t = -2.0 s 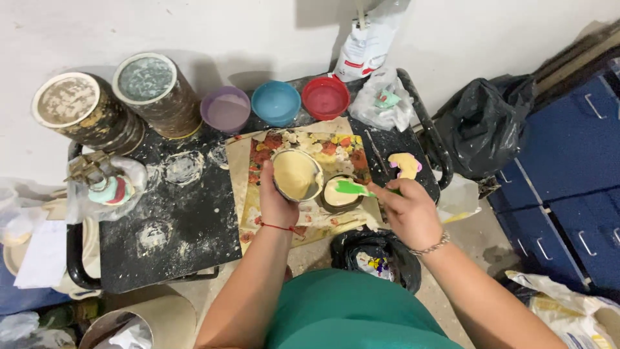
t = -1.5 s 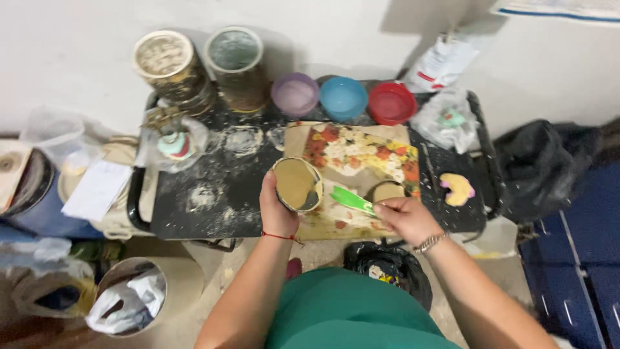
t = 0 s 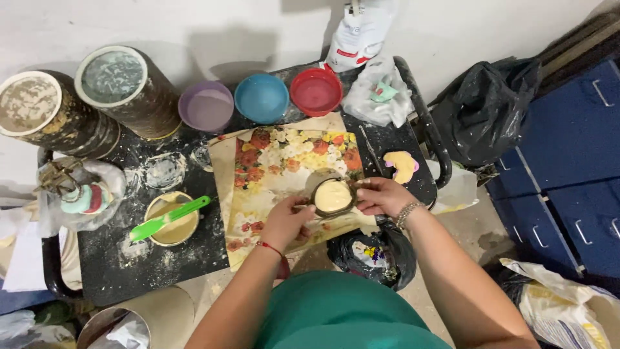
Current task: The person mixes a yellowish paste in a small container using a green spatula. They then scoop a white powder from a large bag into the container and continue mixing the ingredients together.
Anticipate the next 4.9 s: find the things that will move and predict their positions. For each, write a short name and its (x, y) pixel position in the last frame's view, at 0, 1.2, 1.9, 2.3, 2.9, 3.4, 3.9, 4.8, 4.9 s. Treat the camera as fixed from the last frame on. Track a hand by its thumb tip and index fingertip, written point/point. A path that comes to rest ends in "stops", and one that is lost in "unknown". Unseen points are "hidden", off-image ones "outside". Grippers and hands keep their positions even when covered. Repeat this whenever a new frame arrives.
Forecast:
left hand: (316, 208)/(307, 203) (305, 198)/(301, 196) (306, 197)/(299, 196) (307, 196)/(301, 195) (307, 197)/(302, 196) (310, 198)/(304, 196) stops
right hand: (358, 192)/(358, 186) (345, 195)/(346, 196) (346, 197)/(347, 197) (348, 197)/(348, 196) (348, 196)/(349, 194) (350, 193)/(350, 191) stops

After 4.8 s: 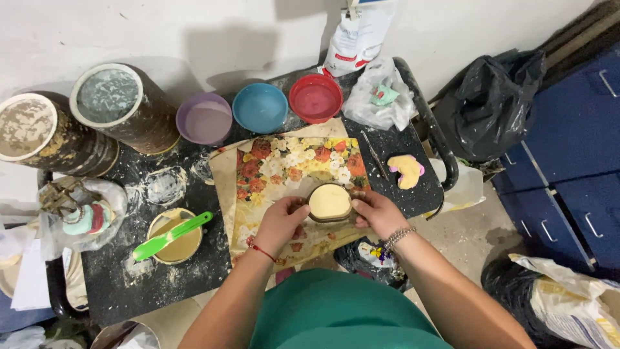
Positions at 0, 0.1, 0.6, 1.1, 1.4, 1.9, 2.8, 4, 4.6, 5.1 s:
metal mold filled with yellow paste: (329, 204) (329, 202) (331, 203) (330, 205) (328, 203) (321, 214) stops
left hand: (311, 207)/(303, 205) (313, 206)/(304, 204) (312, 208)/(304, 205) (312, 210)/(303, 207) (300, 214)/(286, 202) (182, 244)/(152, 224) (212, 240)/(167, 198) (213, 247)/(168, 197) (218, 246)/(166, 198) (213, 239)/(166, 199)
right hand: (352, 199)/(354, 200) (351, 200)/(352, 202) (353, 200)/(355, 200) (351, 202)/(357, 199) (344, 192)/(355, 201) (268, 195)/(281, 208) (223, 246)/(204, 232) (353, 230)/(339, 225) (217, 247)/(197, 240) (218, 252)/(189, 238)

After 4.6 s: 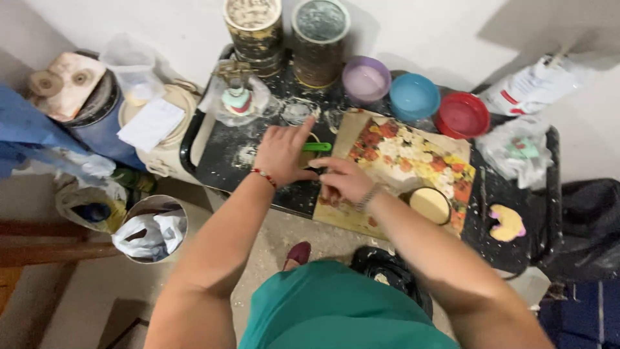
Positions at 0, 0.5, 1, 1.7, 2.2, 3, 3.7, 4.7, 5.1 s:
left hand: (315, 181)/(312, 118) (313, 173)/(312, 118) (315, 171)/(309, 119) (286, 147)/(343, 132) (411, 204)/(399, 194) (411, 200)/(400, 195) (409, 204)/(399, 199) (414, 203)/(403, 196) (416, 204)/(403, 195)
right hand: (321, 178)/(309, 164) (318, 183)/(301, 159) (315, 188)/(308, 159) (453, 222)/(459, 194) (443, 213)/(440, 212) (446, 219)/(442, 223) stops

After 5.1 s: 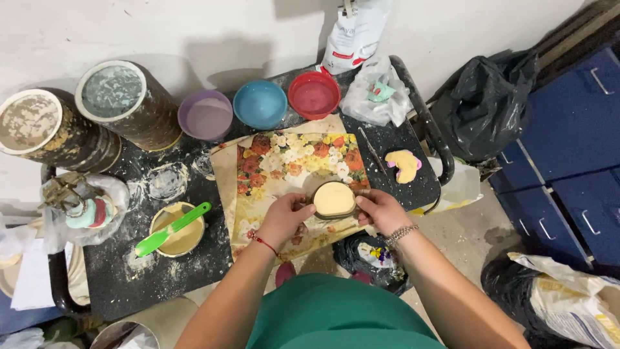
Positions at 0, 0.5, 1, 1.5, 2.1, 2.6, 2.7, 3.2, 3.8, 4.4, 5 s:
metal mold filled with yellow paste: (334, 200) (332, 198) (331, 199) (330, 200) (309, 217) stops
left hand: (315, 206)/(305, 199) (314, 204)/(305, 199) (315, 206)/(305, 201) (321, 209)/(305, 201) (215, 238)/(194, 215) (207, 243)/(166, 199) (206, 238)/(166, 197) (210, 239)/(170, 197) (209, 240)/(168, 197) (213, 240)/(164, 198) (212, 235)/(165, 198)
right hand: (354, 199)/(356, 196) (354, 196)/(355, 192) (353, 196)/(354, 196) (353, 196)/(357, 193) (299, 184)/(314, 192) (214, 246)/(200, 234) (224, 240)/(202, 231) (253, 230)/(228, 230) (342, 229)/(322, 223) (254, 221)/(238, 216) (222, 244)/(187, 231)

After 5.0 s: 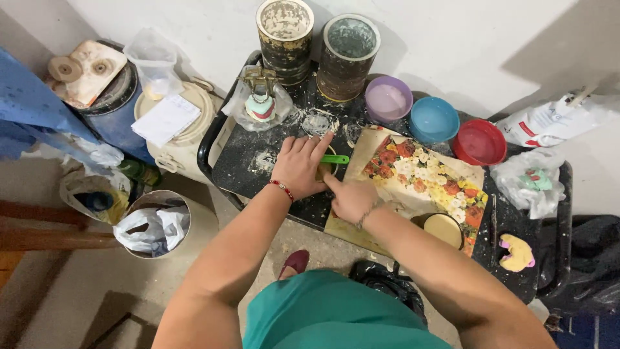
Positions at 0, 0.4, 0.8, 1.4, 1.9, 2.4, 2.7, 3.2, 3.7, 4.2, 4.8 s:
metal mold filled with yellow paste: (440, 230) (440, 230) (440, 230) (438, 230) (442, 231) (447, 233) (448, 232) (451, 231) (452, 231) (453, 232) (439, 228)
left hand: (328, 184)/(330, 133) (330, 185)/(329, 134) (361, 190)/(349, 139) (422, 227)/(412, 219) (424, 222)/(411, 216) (426, 224)/(412, 219) (431, 227)/(415, 220) (431, 227)/(417, 218) (429, 223)/(416, 217) (427, 225)/(413, 220) (398, 220)/(386, 198)
right hand: (337, 196)/(320, 167) (334, 201)/(325, 173) (430, 233)/(430, 205) (450, 241)/(447, 239) (447, 242)/(441, 245) (453, 244)/(447, 246) (454, 244)/(449, 248) (456, 245)/(452, 246) (457, 244)/(452, 244) (455, 244)/(449, 250) (449, 224)/(447, 240)

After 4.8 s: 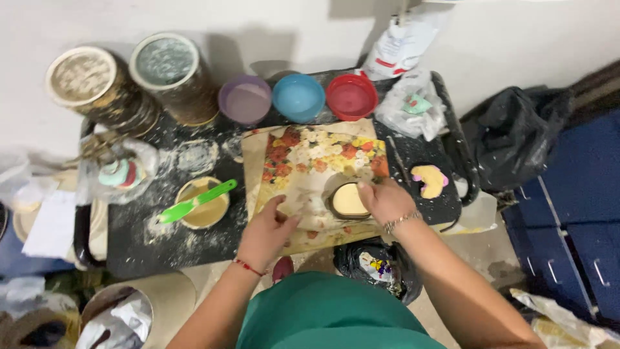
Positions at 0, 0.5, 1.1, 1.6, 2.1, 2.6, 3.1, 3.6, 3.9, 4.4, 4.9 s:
metal mold filled with yellow paste: (349, 200) (344, 208) (344, 208) (344, 208) (344, 208) (344, 208) (344, 208) (344, 208) (344, 208) (347, 201) (419, 258)
left hand: (300, 220)/(287, 201) (230, 228)/(191, 175) (234, 213)/(201, 166) (232, 216)/(201, 167) (232, 216)/(201, 169) (237, 218)/(200, 169) (229, 211)/(199, 168) (235, 213)/(201, 167) (241, 215)/(190, 172) (170, 236)/(236, 193) (294, 235)/(302, 230)
right hand: (360, 187)/(370, 199) (259, 201)/(259, 215) (242, 225)/(229, 203) (331, 214)/(316, 206) (392, 218)/(387, 217) (242, 219)/(226, 201) (252, 223)/(217, 206) (264, 237)/(232, 206) (321, 205)/(309, 158) (351, 227)/(333, 178) (407, 283)/(415, 225)

